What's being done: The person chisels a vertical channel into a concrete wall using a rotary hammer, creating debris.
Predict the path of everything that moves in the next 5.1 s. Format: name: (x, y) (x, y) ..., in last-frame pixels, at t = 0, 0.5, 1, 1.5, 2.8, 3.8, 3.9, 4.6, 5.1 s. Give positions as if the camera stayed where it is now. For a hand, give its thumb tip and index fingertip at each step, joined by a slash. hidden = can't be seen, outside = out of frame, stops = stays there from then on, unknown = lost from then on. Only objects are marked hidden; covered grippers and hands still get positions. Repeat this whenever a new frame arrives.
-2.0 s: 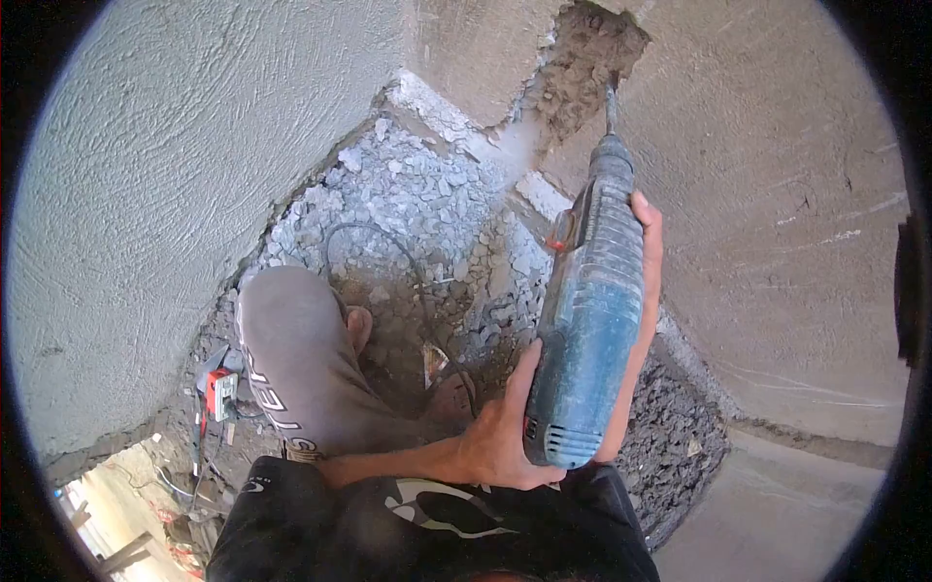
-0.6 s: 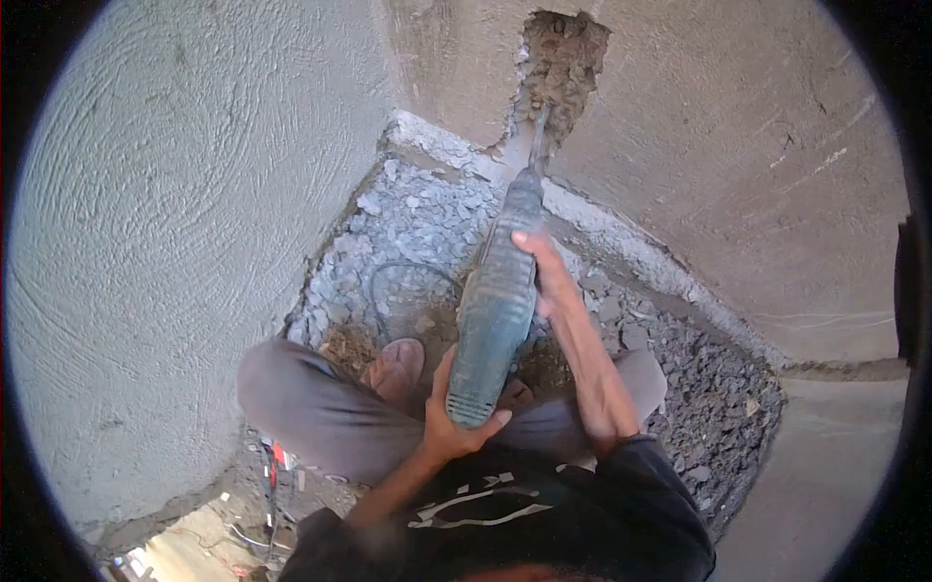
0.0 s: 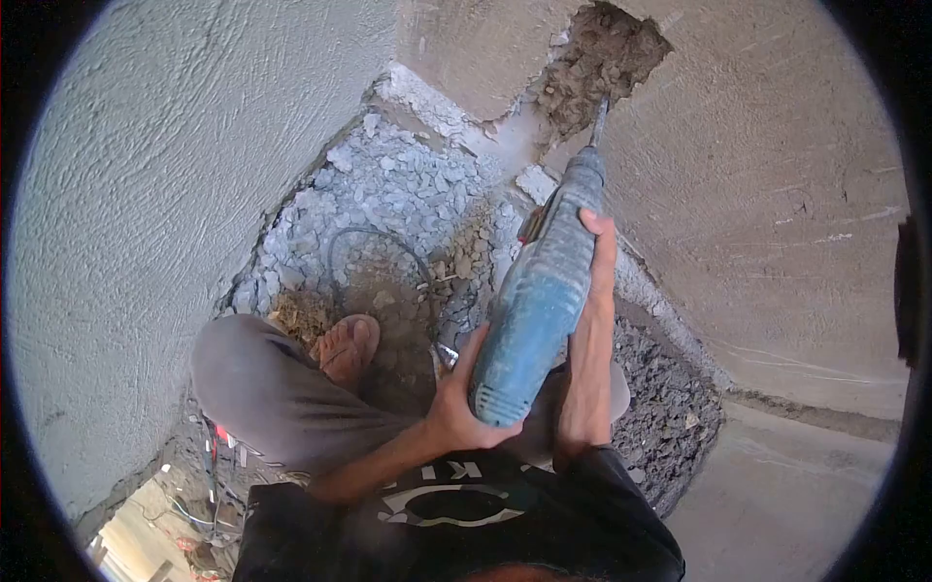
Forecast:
blue rotary hammer: (546, 288) (542, 262) (509, 283) (527, 264) (502, 264) (477, 231) (478, 233) (448, 269) (478, 303)
left hand: (520, 416)/(481, 325) (519, 406)/(482, 321) (485, 425)/(450, 338) (496, 391)/(469, 305) (464, 410)/(462, 355) (430, 374)/(446, 309) (431, 387)/(448, 322) (412, 402)/(399, 336) (456, 425)/(442, 372)
right hand: (587, 216)/(544, 214) (577, 207)/(547, 201) (544, 234)/(542, 210) (564, 209)/(554, 197) (547, 188)/(559, 182) (555, 148)/(542, 162) (560, 146)/(533, 155) (521, 193)/(499, 185) (544, 229)/(505, 226)

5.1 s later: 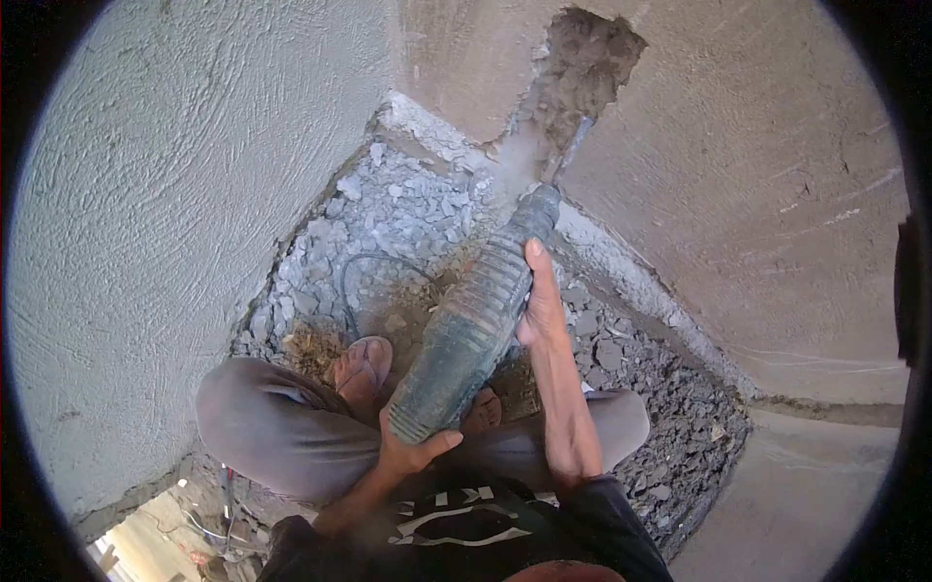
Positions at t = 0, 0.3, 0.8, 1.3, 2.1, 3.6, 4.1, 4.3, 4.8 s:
blue rotary hammer: (473, 317) (471, 304) (479, 289) (499, 269) (487, 258) (417, 217) (372, 188) (373, 187) (391, 181)
left hand: (457, 439)/(442, 388) (456, 421)/(410, 350) (449, 410)/(401, 320) (463, 398)/(431, 291) (436, 405)/(403, 286) (329, 361)/(308, 235) (293, 306)/(277, 203) (288, 296)/(284, 194) (310, 268)/(313, 178)
right hand: (532, 240)/(499, 241) (516, 233)/(490, 236) (538, 210)/(495, 210) (566, 202)/(523, 185) (561, 195)/(508, 175) (510, 161)/(452, 144) (453, 135)/(411, 133) (455, 133)/(414, 130) (472, 128)/(440, 123)

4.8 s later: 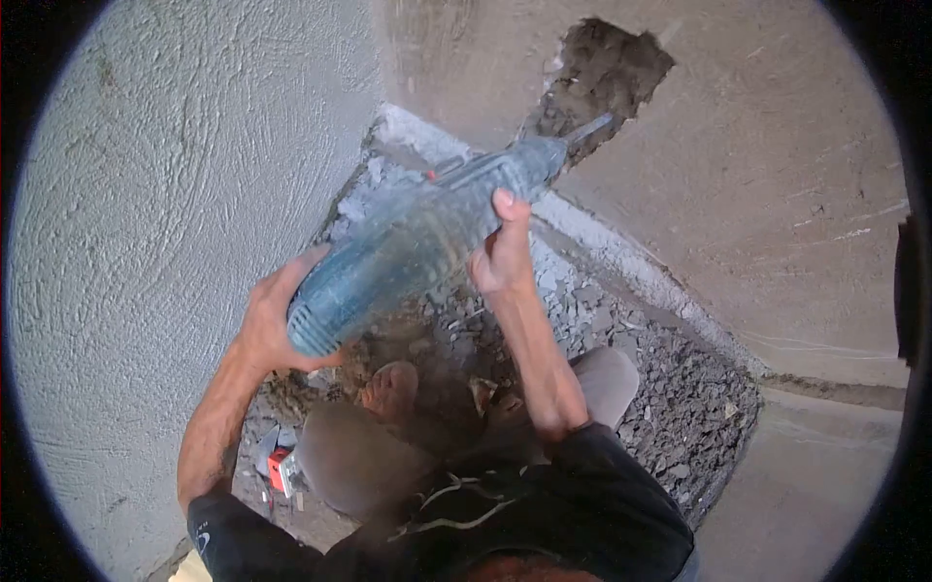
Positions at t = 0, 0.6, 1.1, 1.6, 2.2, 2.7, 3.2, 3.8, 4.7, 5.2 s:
blue rotary hammer: (415, 244) (494, 314) (477, 368) (494, 349) (511, 334) (546, 311) (481, 349) (497, 313) (438, 307) (456, 290)
left hand: (341, 341)/(327, 248) (436, 448)/(398, 325) (440, 482)/(387, 399) (469, 469)/(424, 390) (487, 452)/(451, 382) (545, 427)/(499, 366) (488, 453)/(446, 400) (491, 413)/(464, 363) (399, 401)/(389, 339) (430, 375)/(426, 353)
right hand: (499, 182)/(457, 166) (584, 221)/(528, 186) (565, 273)/(501, 232) (570, 254)/(530, 240) (560, 257)/(535, 241) (575, 233)/(555, 219) (509, 289)/(501, 273) (535, 241)/(531, 233) (495, 226)/(504, 220) (510, 204)/(498, 211)

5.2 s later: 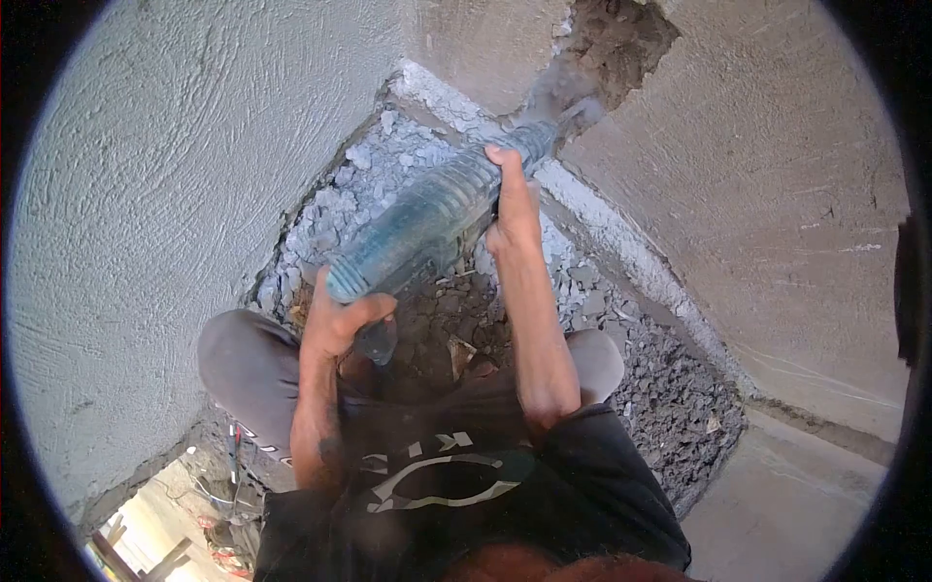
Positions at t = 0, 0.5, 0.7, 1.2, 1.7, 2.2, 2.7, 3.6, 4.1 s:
blue rotary hammer: (430, 221) (430, 262) (436, 256) (466, 243) (440, 257) (461, 245) (430, 272) (429, 281) (434, 296)
left hand: (387, 298)/(390, 279) (393, 340)/(385, 297) (401, 338)/(398, 302) (449, 324)/(440, 300) (406, 343)/(406, 306) (437, 325)/(442, 298) (396, 345)/(395, 298) (402, 362)/(405, 323) (399, 389)/(400, 338)
right hand: (496, 147)/(488, 157) (478, 199)/(486, 201) (479, 195)/(498, 194) (506, 174)/(505, 183) (482, 195)/(501, 205) (496, 180)/(514, 194) (473, 197)/(500, 209) (466, 217)/(492, 225) (467, 234)/(494, 242)

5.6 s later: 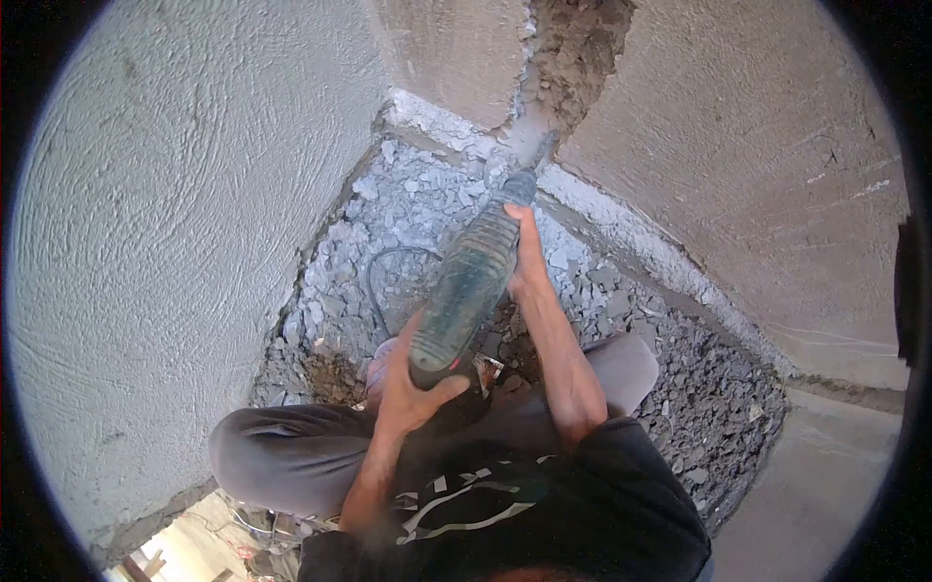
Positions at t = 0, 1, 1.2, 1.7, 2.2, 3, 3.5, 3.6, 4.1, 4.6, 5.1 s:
blue rotary hammer: (470, 279) (492, 82) (505, 52) (518, 121) (463, 296) (660, 345) (678, 336) (676, 338) (687, 333) (685, 319) (686, 331)
left hand: (470, 377)/(430, 320) (511, 84)/(454, 42) (530, 24)/outside (519, 158)/(520, 83) (413, 379)/(456, 278) (626, 357)/(664, 313) (526, 172)/(534, 151) (528, 176)/(535, 154) (470, 170)/(461, 172) (492, 180)/(475, 168) (499, 184)/(486, 170)
right hand: (509, 208)/(491, 214) (561, 102)/(528, 86) (572, 83)/(543, 58) (574, 128)/(538, 104) (521, 256)/(478, 248) (696, 356)/(679, 343) (747, 336)/(734, 329) (756, 336)/(742, 326) (748, 326)/(752, 317) (741, 311)/(751, 305) (748, 326)/(752, 323)

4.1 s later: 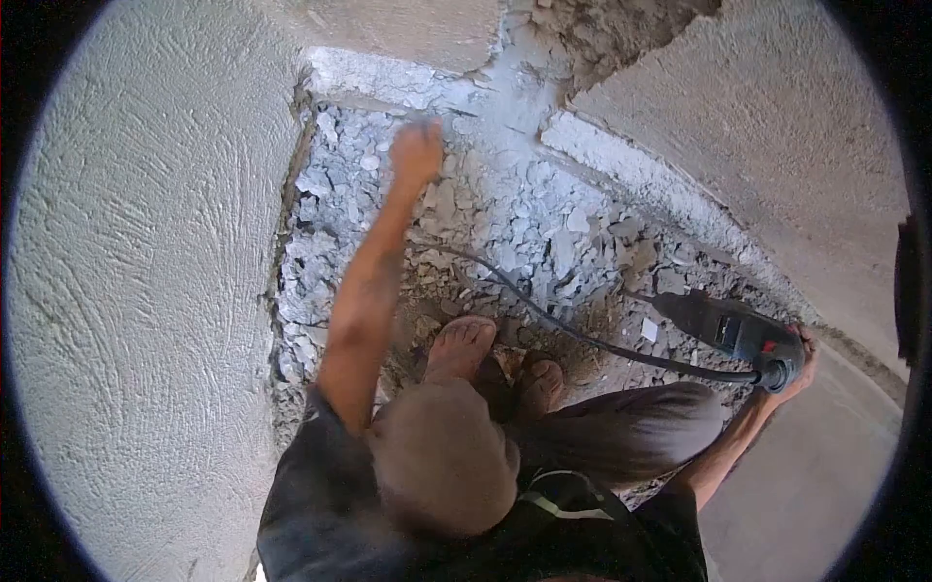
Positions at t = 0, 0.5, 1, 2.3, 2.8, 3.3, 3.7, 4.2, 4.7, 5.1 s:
blue rotary hammer: (732, 332) (733, 319) (730, 327) (731, 340) (733, 340) (735, 338) (734, 336) (735, 332) (735, 337) (750, 358)
left hand: (442, 127)/(430, 129) (476, 141)/(448, 125) (486, 141)/(464, 125) (497, 149)/(464, 126) (527, 162)/(490, 137) (534, 171)/(509, 138) (563, 198)/(558, 181) (558, 187)/(534, 167) (618, 246)/(606, 224) (543, 179)/(511, 160)
right hand: (797, 341)/(802, 327) (795, 329)/(804, 317) (798, 341)/(801, 332) (808, 365)/(800, 344) (789, 357)/(801, 350) (794, 355)/(801, 344) (797, 353)/(801, 344) (796, 350)/(804, 340) (805, 357)/(799, 341) (802, 373)/(801, 355)

